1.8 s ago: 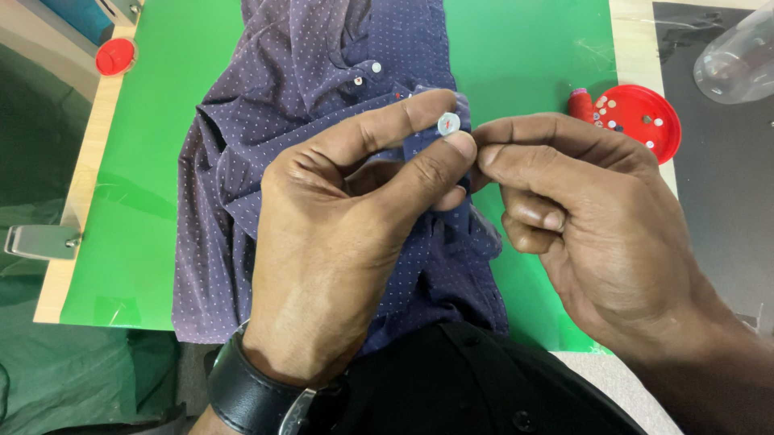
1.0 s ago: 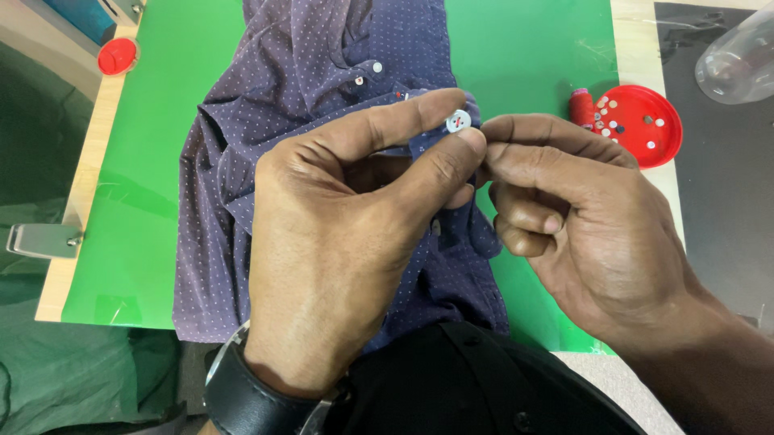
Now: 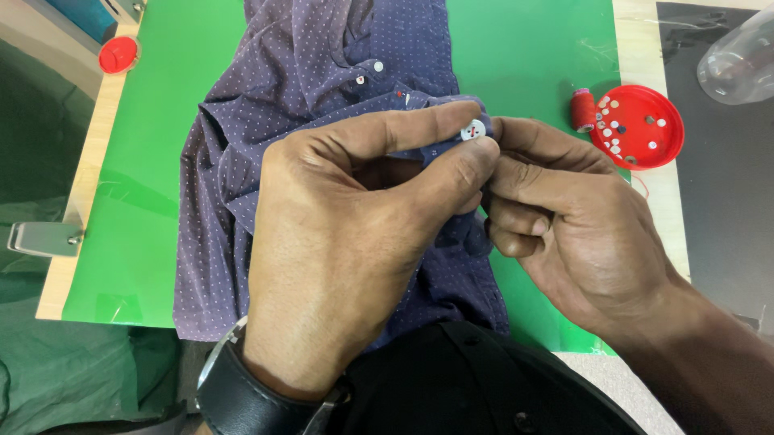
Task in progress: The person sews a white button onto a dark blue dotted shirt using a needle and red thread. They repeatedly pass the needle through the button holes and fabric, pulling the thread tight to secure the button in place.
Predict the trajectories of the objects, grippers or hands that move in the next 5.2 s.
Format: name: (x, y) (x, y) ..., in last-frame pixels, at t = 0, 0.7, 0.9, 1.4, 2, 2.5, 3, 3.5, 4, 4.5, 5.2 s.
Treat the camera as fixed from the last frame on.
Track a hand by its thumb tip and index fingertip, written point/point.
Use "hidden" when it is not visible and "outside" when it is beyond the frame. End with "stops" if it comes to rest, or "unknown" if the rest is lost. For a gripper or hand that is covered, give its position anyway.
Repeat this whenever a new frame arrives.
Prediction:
white button: (473, 130) (477, 137) (476, 137) (472, 144) (471, 148) (463, 138) (465, 144) (446, 138) (444, 146) (448, 142) (414, 133)
sewing needle: hidden hidden hidden hidden hidden hidden hidden (448, 133) (451, 135) (454, 136) (469, 122)
left hand: (483, 152)/(473, 114) (486, 157)/(481, 117) (485, 157)/(479, 118) (480, 168)/(475, 120) (476, 168)/(470, 130) (466, 163)/(453, 112) (467, 166)/(463, 126) (449, 163)/(438, 123) (455, 160)/(447, 124) (452, 154)/(443, 127) (421, 151)/(404, 121)
right hand: (504, 152)/(467, 138) (507, 155)/(471, 142) (506, 154)/(469, 142) (498, 161)/(467, 147) (496, 162)/(465, 147) (480, 168)/(461, 150) (479, 169)/(459, 152) (498, 156)/(496, 106) (457, 157)/(454, 136) (469, 127)/(456, 115) (621, 85)/(591, 71)

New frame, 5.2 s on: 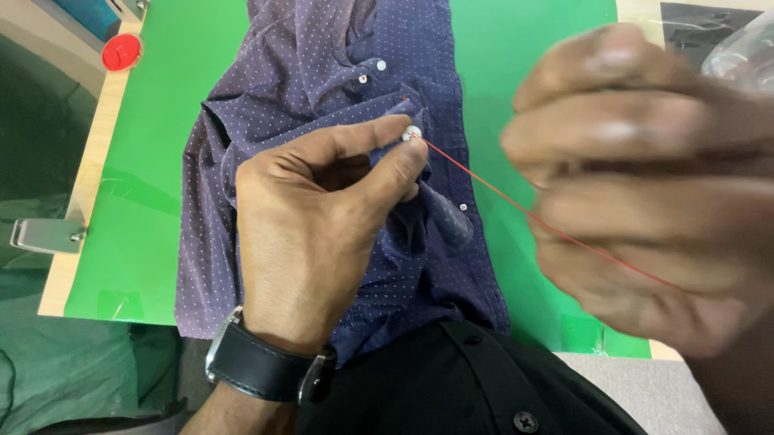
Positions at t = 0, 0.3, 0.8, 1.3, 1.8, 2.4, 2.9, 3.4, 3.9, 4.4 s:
white button: (412, 134) (416, 130) (415, 141) (403, 149) (401, 144) (404, 142) (414, 150) (384, 139) (413, 140) (420, 144)
sewing needle: (466, 123) (473, 117) (470, 115) (474, 123) (477, 130) hidden hidden (425, 196) (450, 112) hidden
red thread: (514, 203) (453, 206) (448, 223) (426, 161) (445, 167) (435, 175) (431, 127) (420, 207) (426, 195) (436, 189)
left hand: (419, 152)/(403, 123) (422, 149)/(404, 119) (420, 161)/(403, 131) (406, 166)/(394, 141) (406, 168)/(394, 135) (407, 165)/(394, 134) (422, 180)/(406, 122) (392, 160)/(379, 123) (414, 166)/(398, 125) (421, 161)/(411, 129)
right hand: (609, 87)/(578, 73) (498, 121)/(480, 87) (437, 149)/(434, 147) (463, 176)/(442, 185) (509, 133)/(477, 164) (448, 154)/(447, 142) (429, 153)/(427, 149) (469, 226)/(446, 233) (430, 154)/(433, 142) (445, 145)/(429, 155)

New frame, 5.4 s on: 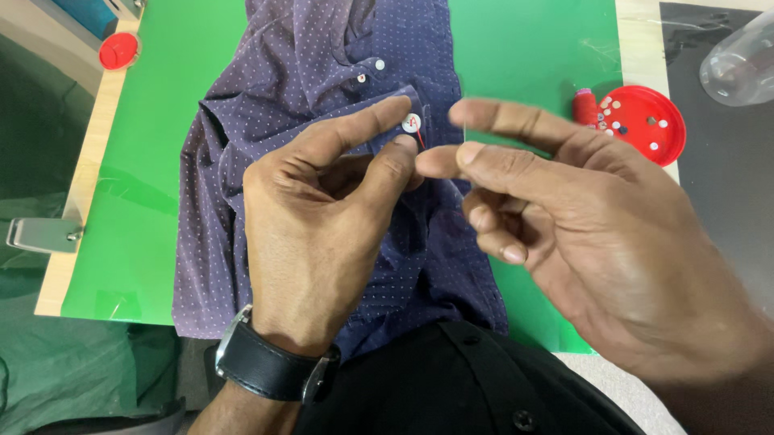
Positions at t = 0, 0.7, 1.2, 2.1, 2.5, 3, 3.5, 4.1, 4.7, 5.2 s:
dark blue dotted shirt: (334, 109) (325, 100) (323, 95) (332, 98) (323, 91) (338, 110) (336, 113) (353, 116) stops
white button: (411, 123) (419, 117) (421, 111) (430, 113) (429, 115) (435, 118) (438, 120) (430, 129) (436, 125) (439, 125)
red thread: (421, 141) (425, 134) (427, 129) (478, 245) (481, 245) (474, 241) (473, 239) (486, 233) (446, 164) (448, 163)
left hand: (409, 149)/(401, 103) (413, 148)/(402, 93) (415, 143)/(401, 88) (410, 141)/(402, 95) (412, 139)/(391, 80) (416, 140)/(363, 86) (410, 140)/(353, 97) (400, 144)/(343, 113) stops
right hand: (492, 159)/(459, 132) (453, 152)/(419, 161) (454, 144)/(420, 155) (451, 139)/(418, 148) (452, 132)/(417, 145) (449, 133)/(414, 151) (444, 150)/(432, 162) (457, 141)/(454, 155) (474, 121)/(439, 145) (460, 117)/(431, 137)

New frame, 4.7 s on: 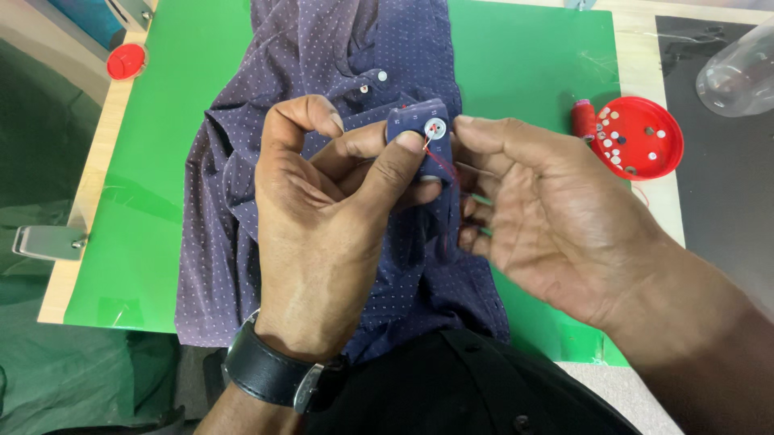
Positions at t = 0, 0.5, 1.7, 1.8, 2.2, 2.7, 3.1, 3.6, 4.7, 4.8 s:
white button: (435, 128) (439, 129) (434, 136) (434, 135) (432, 141) (431, 134) (439, 136) (441, 133) (422, 141) (418, 147)
red thread: (445, 167) (447, 166) (445, 175) (446, 176) (457, 154) (444, 179) (447, 173) (445, 168) (438, 168) (439, 173)
left hand: (406, 143)/(348, 118) (408, 140)/(349, 117) (414, 137)/(358, 120) (413, 136)/(357, 116) (413, 143)/(357, 120) (409, 137)/(352, 117) (417, 138)/(356, 115) (414, 134)/(358, 115) (401, 140)/(342, 129) (398, 146)/(340, 132)
right hand: (473, 125)/(438, 148) (459, 121)/(430, 140) (506, 98)/(492, 105) (501, 89)/(485, 103) (511, 99)/(491, 98) (524, 144)/(506, 139) (471, 156)/(448, 141) (461, 176)/(453, 171) (456, 165)/(432, 168) (456, 174)/(435, 175)

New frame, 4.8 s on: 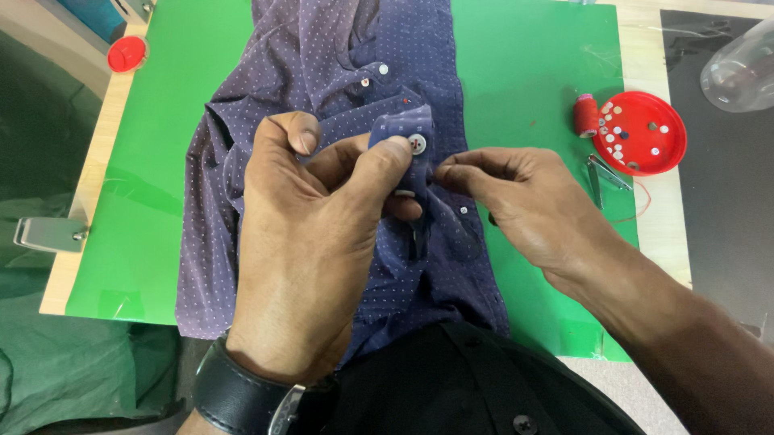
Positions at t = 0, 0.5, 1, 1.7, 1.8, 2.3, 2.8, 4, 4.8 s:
dark blue dotted shirt: (341, 123) (344, 123) (356, 121) (341, 109) (343, 109) (337, 97) (317, 97) (326, 91) (346, 108)
white button: (416, 144) (422, 144) (427, 152) (434, 128) (436, 128) (441, 122) (425, 110) (439, 100) (452, 135)
red thread: (439, 170) (447, 198) (442, 202) hidden hidden hidden hidden hidden hidden
left hand: (396, 142)/(337, 128) (399, 146)/(339, 135) (410, 149)/(349, 119) (438, 152)/(440, 97) (436, 147)/(437, 97) (432, 137)/(428, 73) (395, 120)/(400, 71) (419, 125)/(416, 62) (461, 167)/(446, 112)
right hand: (455, 171)/(435, 172) (455, 150)/(429, 149) (454, 147)/(421, 147) (462, 124)/(426, 130) (463, 122)/(427, 127) (458, 126)/(425, 126) (484, 121)/(450, 105) (488, 138)/(462, 122) (469, 170)/(438, 143)

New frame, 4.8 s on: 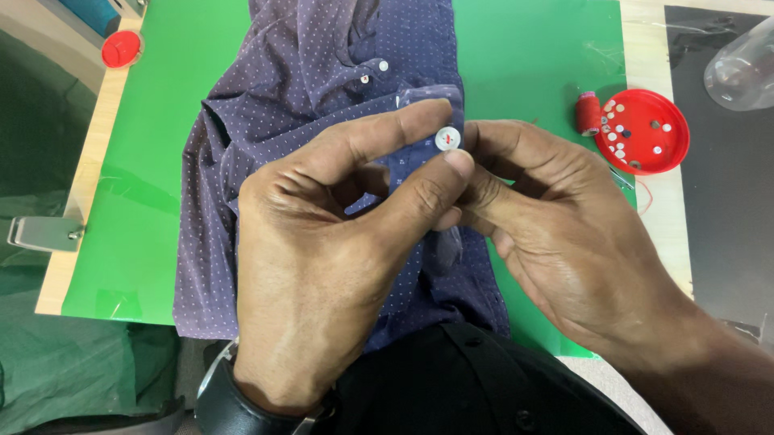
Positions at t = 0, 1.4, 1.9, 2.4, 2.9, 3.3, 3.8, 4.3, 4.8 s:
dark blue dotted shirt: (336, 111) (346, 115) (350, 114) (350, 117) (350, 121) (349, 123) (348, 123) (344, 125) (336, 132)
white button: (447, 139) (449, 146) (444, 147) (441, 149) (437, 151) (411, 149) (408, 146) (403, 146) (415, 152)
left hand: (458, 173)/(442, 114) (449, 180)/(442, 128) (443, 177)/(435, 132) (441, 175)/(433, 130) (436, 181)/(428, 138) (415, 173)/(402, 132) (413, 174)/(400, 133) (407, 171)/(395, 133) (419, 178)/(406, 137)
right hand: (465, 173)/(433, 145) (466, 174)/(433, 156) (465, 178)/(435, 159) (466, 178)/(437, 159) (461, 174)/(435, 158) (484, 157)/(449, 125) (488, 163)/(471, 123) (495, 177)/(487, 149) (453, 191)/(455, 179)

